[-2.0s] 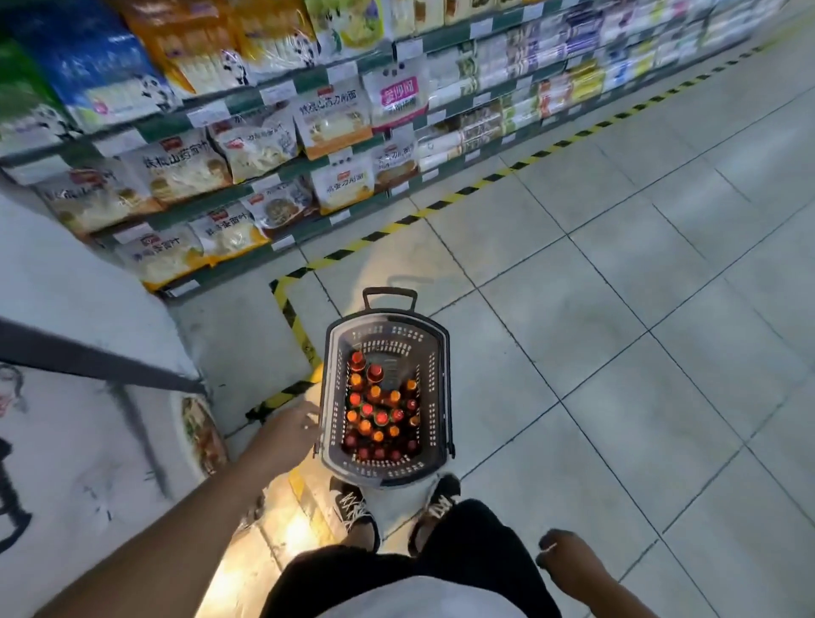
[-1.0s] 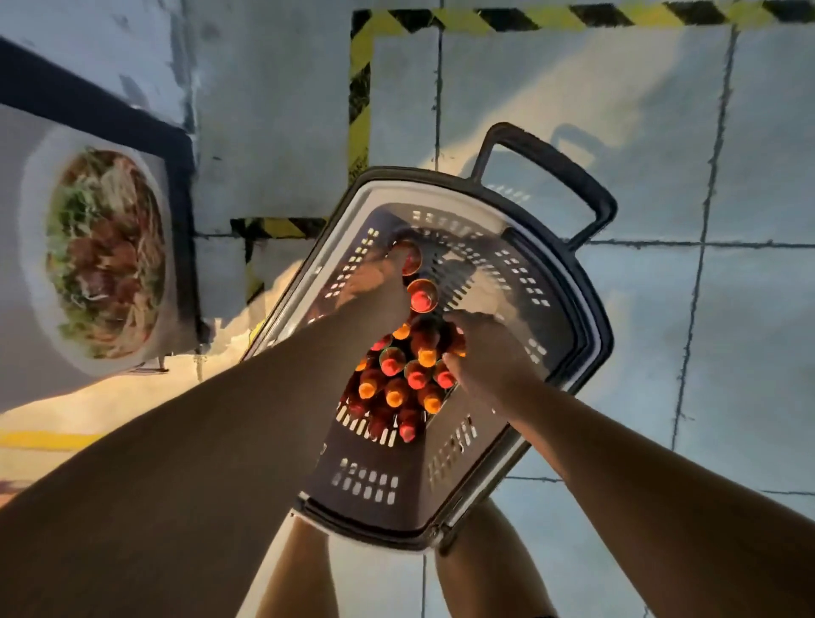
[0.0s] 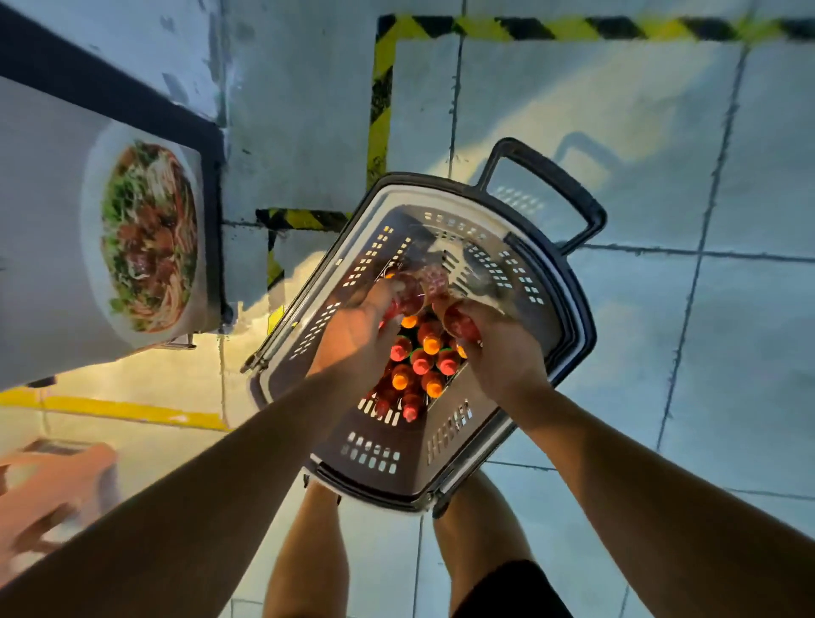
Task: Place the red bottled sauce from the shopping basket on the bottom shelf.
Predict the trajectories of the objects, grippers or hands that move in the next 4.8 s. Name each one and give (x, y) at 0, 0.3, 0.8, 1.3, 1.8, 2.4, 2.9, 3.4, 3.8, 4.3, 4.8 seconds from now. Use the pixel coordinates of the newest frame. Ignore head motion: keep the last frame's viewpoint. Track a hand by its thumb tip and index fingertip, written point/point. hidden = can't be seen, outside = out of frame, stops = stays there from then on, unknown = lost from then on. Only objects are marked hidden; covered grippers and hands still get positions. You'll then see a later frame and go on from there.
red-capped sauce bottle with orange label: (405, 297) (372, 355) (141, 592) outside outside outside outside outside outside outside outside
red-capped sauce bottle with orange label: (458, 319) (479, 374) (489, 529) outside outside outside outside outside outside outside outside
left hand: (393, 319)/(399, 286) (355, 386)/(350, 340) outside/(106, 584) outside outside outside unknown
right hand: (463, 333)/(460, 307) (491, 403)/(488, 360) (496, 576)/(519, 519) outside outside outside unknown

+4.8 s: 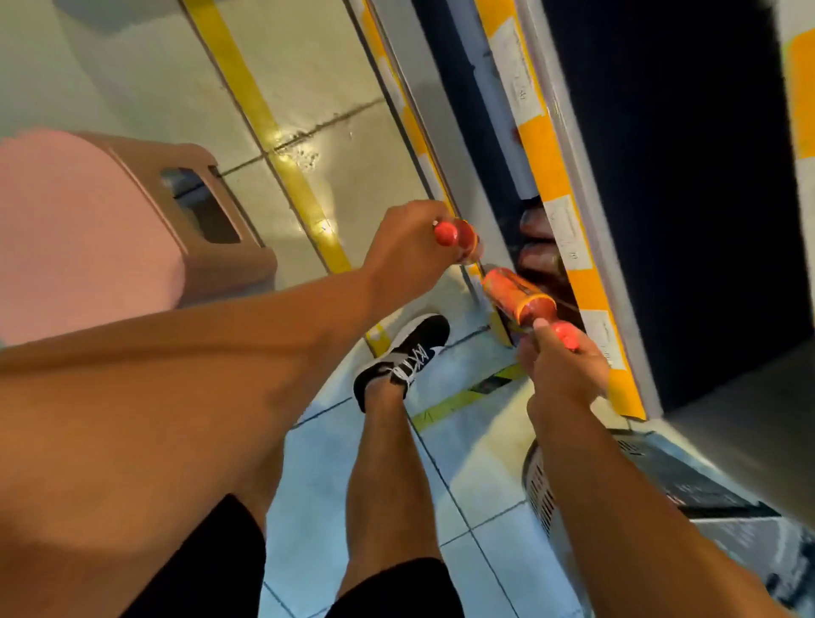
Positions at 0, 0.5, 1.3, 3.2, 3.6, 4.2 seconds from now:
red-capped sauce bottle with orange label: (461, 238) (516, 238) (542, 250) hidden hidden hidden
red-capped sauce bottle with orange label: (525, 302) (530, 285) (545, 279) hidden hidden hidden
left hand: (450, 252)/(449, 246) (507, 242)/(510, 233) (523, 259)/(526, 246) outside unknown
right hand: (540, 322)/(543, 329) (534, 299)/(537, 305) (510, 345)/(537, 325) unknown

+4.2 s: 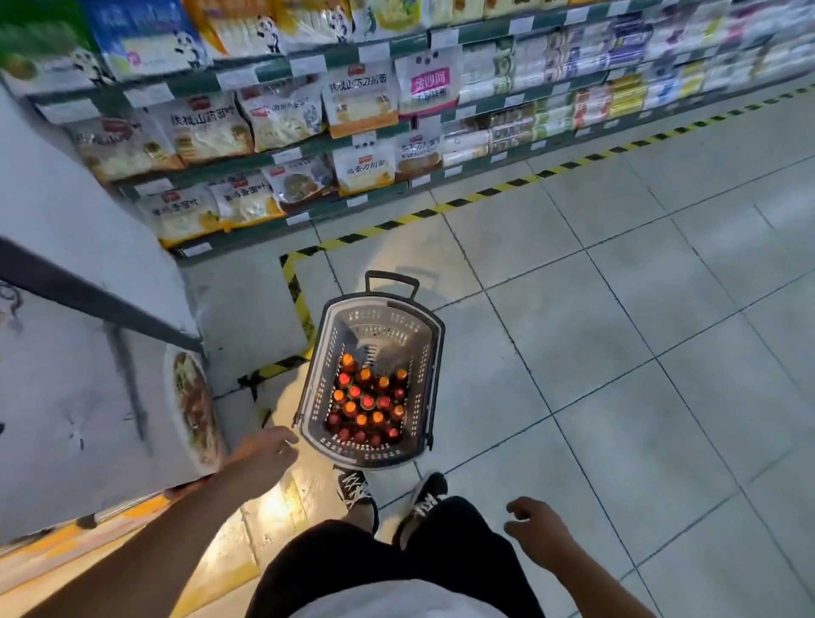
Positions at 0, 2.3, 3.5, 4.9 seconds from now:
orange-capped red sauce bottle: hidden (371, 377) (289, 432) outside
orange-capped red sauce bottle: hidden (388, 368) (422, 392) outside
left hand: (295, 453)/(298, 449) (376, 393)/(369, 382) (291, 443)/(277, 426) outside
right hand: (509, 535)/(508, 518) (400, 371)/(400, 371) (444, 399)/(438, 386) (328, 577)/(311, 568)

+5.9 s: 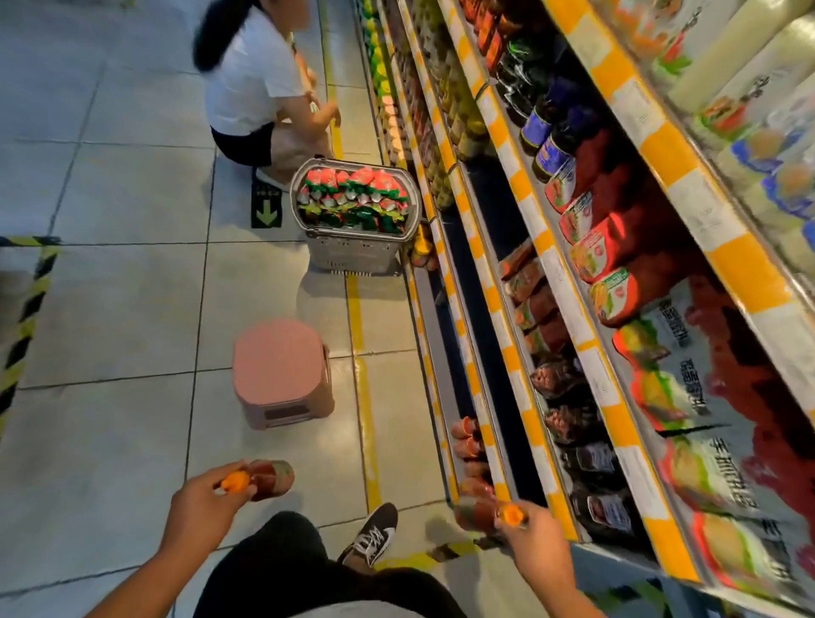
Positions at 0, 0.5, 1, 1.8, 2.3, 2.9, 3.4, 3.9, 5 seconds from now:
orange-capped red sauce bottle: (307, 475) (328, 369) (388, 361) (453, 378) (457, 379) (463, 381) (463, 381) hidden hidden
orange-capped red sauce bottle: (479, 531) (450, 415) (432, 414) (456, 407) (468, 403) (464, 397) (464, 397) hidden hidden

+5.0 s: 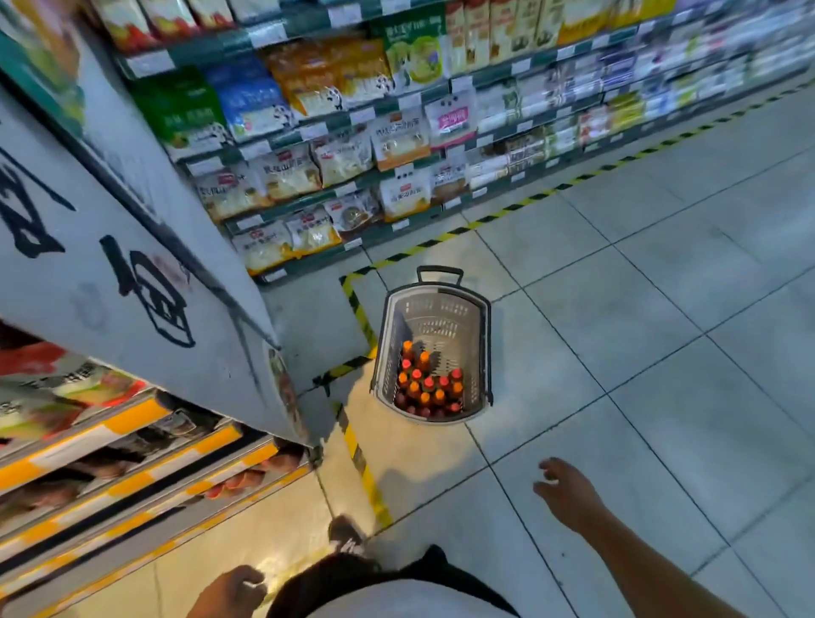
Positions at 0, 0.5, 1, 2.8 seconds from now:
orange-capped sauce bottle with tomato label: (424, 361) (424, 361) (424, 361) (435, 339)
right hand: (536, 495)/(540, 477) (549, 484)/(556, 479) (513, 374)/(513, 372) (438, 338)/(439, 333)

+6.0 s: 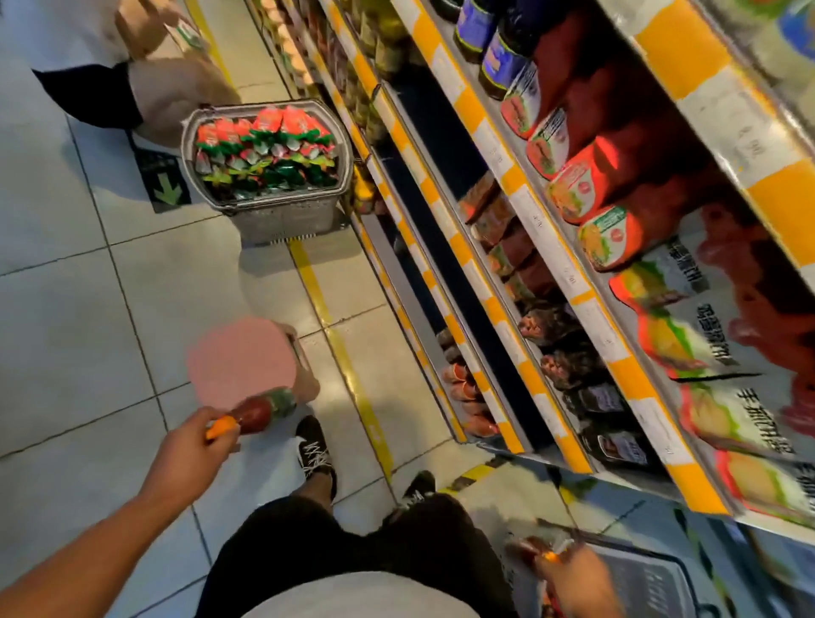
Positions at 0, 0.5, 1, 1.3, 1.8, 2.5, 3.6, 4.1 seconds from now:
orange-capped sauce bottle with green label: (252, 414) (369, 346) (416, 335) (429, 337) (440, 339) (437, 338) (437, 338) hidden
orange-capped sauce bottle with tomato label: (535, 554) (443, 390) (440, 361) (443, 359) (446, 357) (446, 357) (446, 357) hidden
left hand: (234, 429)/(231, 425) (360, 344)/(356, 346) (410, 333)/(406, 336) (424, 335)/(420, 337) (432, 333)/(432, 333) (305, 402)/(298, 404) unknown
right hand: (533, 559)/(546, 576) (453, 397)/(455, 409) (449, 361)/(442, 371) (450, 356)/(442, 362) (446, 356)/(441, 360) (446, 487)/(453, 478) unknown

